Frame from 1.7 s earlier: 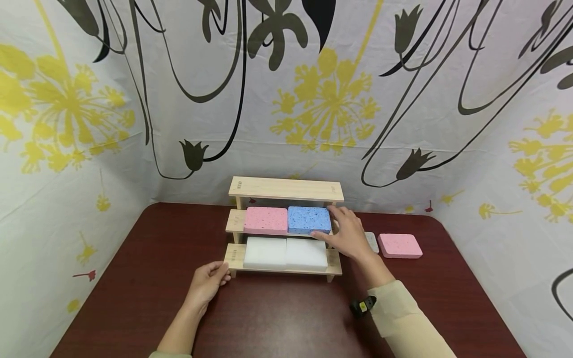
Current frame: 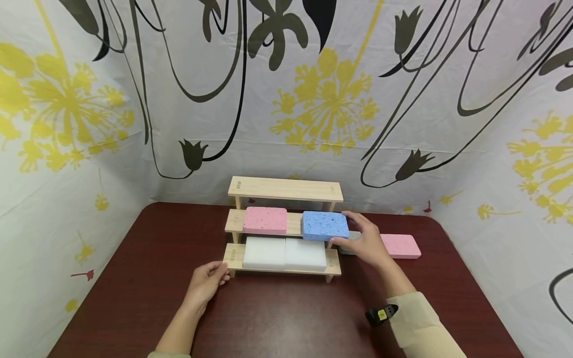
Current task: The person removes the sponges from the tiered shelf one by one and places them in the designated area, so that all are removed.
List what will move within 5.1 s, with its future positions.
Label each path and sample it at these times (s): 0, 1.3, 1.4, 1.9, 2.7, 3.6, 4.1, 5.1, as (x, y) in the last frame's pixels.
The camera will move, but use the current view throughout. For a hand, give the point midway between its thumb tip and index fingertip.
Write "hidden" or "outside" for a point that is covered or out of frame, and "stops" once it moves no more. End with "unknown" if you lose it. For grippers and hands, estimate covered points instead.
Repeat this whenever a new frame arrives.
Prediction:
blue sponge: (325, 225) (346, 237) (349, 237) (359, 241) (369, 253) (363, 267) stops
right hand: (342, 226) (363, 237) (365, 237) (376, 241) (384, 253) (378, 267) (380, 260) (364, 232)

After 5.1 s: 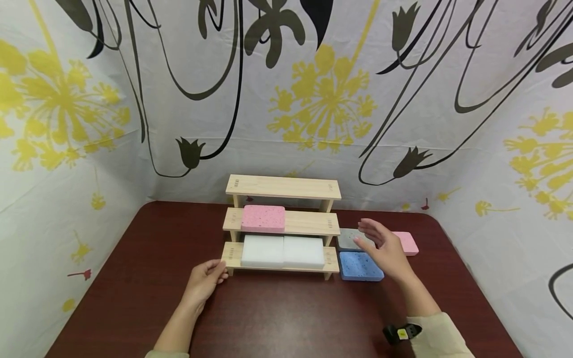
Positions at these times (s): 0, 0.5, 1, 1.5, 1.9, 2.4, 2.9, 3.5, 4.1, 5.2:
pink sponge: (263, 218) (263, 218) (263, 218) (263, 218) (263, 218) (263, 218) (263, 218) (264, 219) (264, 219) (275, 218)
right hand: (362, 230) (353, 224) (336, 221) (319, 218) (308, 218) (297, 218) (290, 218) (284, 217) (280, 219) (292, 220)

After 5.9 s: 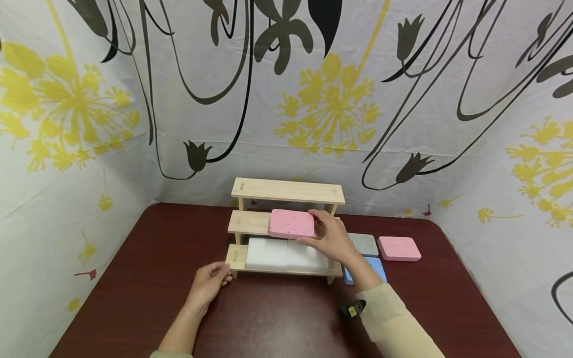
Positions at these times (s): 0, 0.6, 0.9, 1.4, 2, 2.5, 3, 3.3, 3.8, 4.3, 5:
pink sponge: (292, 224) (305, 225) (310, 225) (317, 226) (330, 230) (343, 232) (352, 237) (358, 239) (370, 244) (383, 250) (400, 259)
right hand: (308, 226) (320, 228) (325, 228) (333, 229) (346, 233) (356, 236) (365, 239) (370, 242) (381, 247) (391, 253) (409, 262)

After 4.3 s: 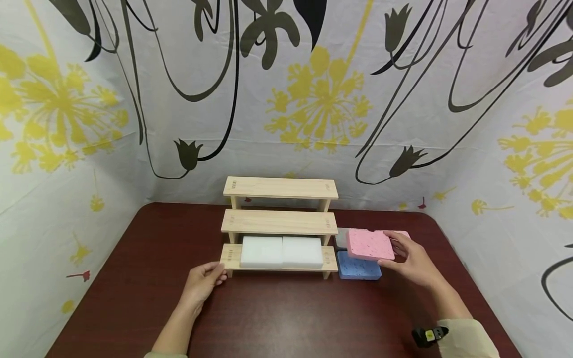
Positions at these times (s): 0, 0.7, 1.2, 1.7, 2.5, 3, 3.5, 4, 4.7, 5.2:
pink sponge: (371, 245) (389, 253) (399, 258) (407, 264) (402, 266) stops
right hand: (384, 248) (403, 256) (414, 261) (420, 267) (419, 259) (405, 245) (389, 247) (374, 246) (354, 250) (339, 253)

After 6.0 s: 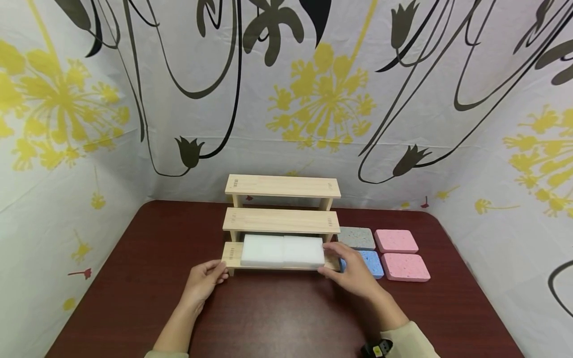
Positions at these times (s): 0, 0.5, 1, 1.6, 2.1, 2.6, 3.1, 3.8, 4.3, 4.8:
white sponge: (304, 251) (303, 252) (303, 253) (313, 255) (323, 258) (332, 260) (345, 266) (362, 280) (370, 292) (370, 295)
right hand: (324, 259) (323, 255) (323, 254) (330, 257) (340, 260) (349, 263) (364, 269) (379, 285) (389, 294) (389, 295)

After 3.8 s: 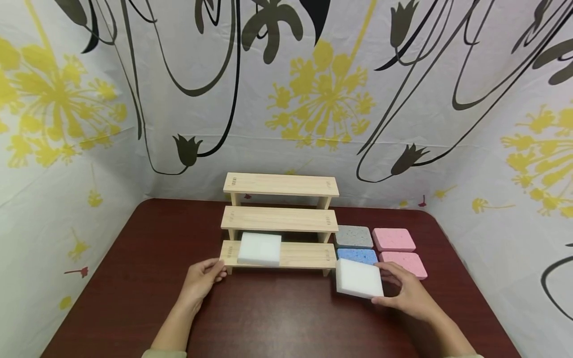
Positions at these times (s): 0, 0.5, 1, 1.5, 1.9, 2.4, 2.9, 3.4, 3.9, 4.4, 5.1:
white sponge: (360, 278) (368, 290) stops
right hand: (377, 283) (387, 292) (387, 293) (388, 276) (373, 262) (350, 255) (332, 255) (312, 254) (299, 254) (289, 252) (279, 248)

